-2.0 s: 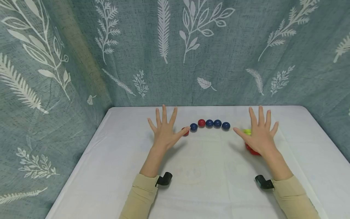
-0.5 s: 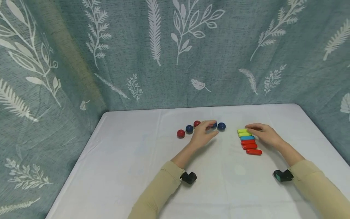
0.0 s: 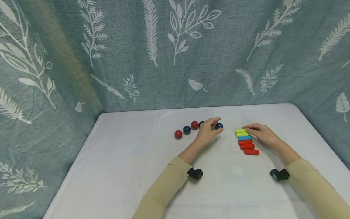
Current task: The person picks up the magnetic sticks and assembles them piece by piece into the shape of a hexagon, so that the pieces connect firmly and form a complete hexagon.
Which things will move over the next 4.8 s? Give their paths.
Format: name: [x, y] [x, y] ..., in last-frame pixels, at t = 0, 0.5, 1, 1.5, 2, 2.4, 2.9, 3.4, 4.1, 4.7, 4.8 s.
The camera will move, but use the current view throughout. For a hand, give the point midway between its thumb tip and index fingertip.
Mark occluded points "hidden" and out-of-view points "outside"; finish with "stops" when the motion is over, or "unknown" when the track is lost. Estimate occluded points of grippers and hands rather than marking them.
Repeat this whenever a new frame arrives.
dark blue magnetic ball: [219, 127] [219, 127] [221, 130] [223, 135] [220, 143] [214, 148] [203, 156] [190, 164] [185, 167] stops
yellow-green magnetic stick: [241, 131] [241, 131] [241, 131] [241, 131] [241, 131] [241, 131] [241, 131] [240, 130] [229, 132] [219, 140] [218, 142]
left hand: [213, 123] [215, 125] [217, 130] [217, 134] [214, 141] [208, 147] [198, 154] [185, 162] [180, 164] stops

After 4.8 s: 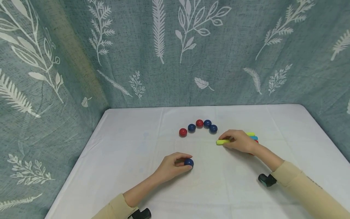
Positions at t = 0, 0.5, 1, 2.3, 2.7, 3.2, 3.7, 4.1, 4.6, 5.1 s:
dark blue magnetic ball: [213, 129] [213, 129] [213, 129] [213, 129] [213, 128] [213, 130] [213, 144] [211, 153] stops
yellow-green magnetic stick: [223, 142] [215, 150] [203, 160] [200, 161] stops
right hand: [213, 141] [206, 150] [194, 160] [207, 128] [205, 126] [204, 129] [202, 143] [201, 152] stops

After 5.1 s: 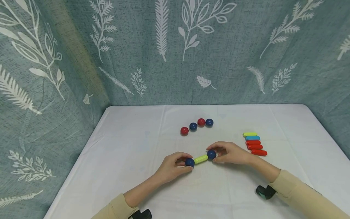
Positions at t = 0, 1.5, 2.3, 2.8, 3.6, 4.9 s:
dark blue magnetic ball: [212, 155] [207, 157] [203, 156] [202, 156] [199, 156] [195, 157]
yellow-green magnetic stick: [201, 159] [198, 158] [194, 158] [193, 158] [193, 158] hidden
yellow-green magnetic stick: [250, 134] [250, 133] [227, 141] [215, 151] [211, 154] [207, 156]
left hand: [185, 161] [200, 155] [196, 155] [195, 155] [197, 153] [196, 156]
right hand: [202, 154] [237, 132] [215, 141] [203, 151] [201, 154] [201, 126]

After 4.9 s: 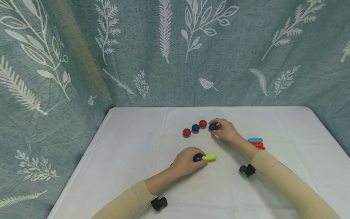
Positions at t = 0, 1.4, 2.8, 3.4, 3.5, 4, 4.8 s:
dark blue magnetic ball: [213, 127] [213, 154] [209, 156] [207, 156] stops
yellow-green magnetic stick: [209, 158] [203, 157] [200, 157] [198, 157] stops
light blue magnetic stick: [255, 140] [255, 140] [252, 139] [234, 141] [232, 143] [222, 151] [217, 155]
right hand: [203, 127] [204, 153] [240, 136] [222, 140] [220, 142] [210, 151] [206, 154]

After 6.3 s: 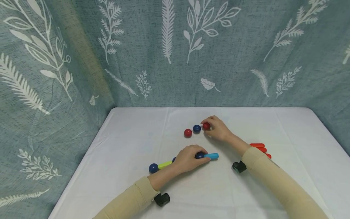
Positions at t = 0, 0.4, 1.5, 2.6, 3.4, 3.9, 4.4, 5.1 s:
dark blue magnetic ball: [154, 168] [154, 168] [151, 168] [150, 168] [142, 170] [141, 171] [141, 170] [137, 170]
dark blue magnetic ball: [174, 159] [174, 159] [172, 159] [173, 161] [166, 163] [165, 163] [164, 163] [160, 164]
dark blue magnetic ball: [200, 156] [200, 156] [197, 155] hidden hidden hidden hidden [182, 158]
red magnetic ball: [206, 126] [214, 132] [220, 152] [220, 155] [213, 156] [212, 156] [210, 156] [208, 156]
yellow-green magnetic stick: [165, 164] [165, 165] [162, 164] [162, 165] [154, 167] [153, 167] [153, 167] [149, 167]
yellow-green magnetic stick: hidden hidden hidden [182, 160] [175, 161] stops
light blue magnetic stick: [212, 156] [212, 156] [208, 155] [211, 156] [204, 157] [202, 157] [201, 157] hidden
red magnetic stick: [257, 145] [257, 145] [257, 145] [257, 145] [245, 144] [230, 151] [223, 155] [221, 156]
left hand: [201, 155] [202, 155] [198, 154] [212, 153] [205, 155] [204, 155] [203, 155] [208, 156]
right hand: [196, 127] [203, 133] [209, 151] [231, 144] [230, 143] [216, 150] [211, 155] [211, 154]

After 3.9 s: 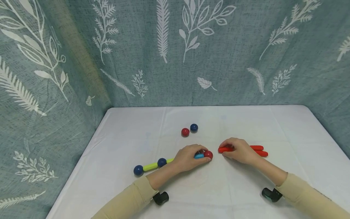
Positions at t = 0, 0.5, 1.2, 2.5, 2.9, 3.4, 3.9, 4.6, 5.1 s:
dark blue magnetic ball: [138, 170] [138, 170] [134, 170] [130, 171] [129, 172] [129, 174] [130, 172] [157, 180] [183, 184]
dark blue magnetic ball: [162, 162] [161, 162] [158, 163] [154, 164] [153, 164] [153, 165] [157, 161] [162, 156] [170, 160]
dark blue magnetic ball: hidden hidden [179, 157] [176, 158] [175, 158] [174, 157] [177, 156] [182, 146] [182, 144]
red magnetic ball: [208, 155] [207, 155] [204, 155] [201, 156] [201, 154] [200, 152] [199, 151] [203, 140] [203, 139]
dark blue magnetic ball: [194, 128] [194, 128] [194, 128] [201, 135] [219, 144] [220, 150] [221, 146] [225, 141] [225, 141]
yellow-green magnetic stick: [150, 167] [150, 167] [146, 167] [142, 168] [141, 168] [141, 170] [149, 169] [160, 167] hidden
yellow-green magnetic stick: [170, 160] [169, 160] [169, 161] [166, 162] [165, 162] [164, 162] [168, 158] [173, 151] [177, 153]
light blue magnetic stick: [199, 156] [198, 156] hidden hidden hidden hidden [189, 154] [193, 143] [193, 142]
red magnetic stick: [225, 150] [219, 154] [216, 155] [212, 156] [211, 153] [210, 152] [210, 149] [214, 141] [214, 141]
left hand: [201, 154] [200, 154] [205, 155] [202, 156] [202, 154] [201, 152] [176, 152] [156, 167] [175, 179]
right hand: [213, 149] [207, 153] [208, 153] [192, 134] [209, 145] [210, 151] [206, 148] [210, 141] [210, 141]

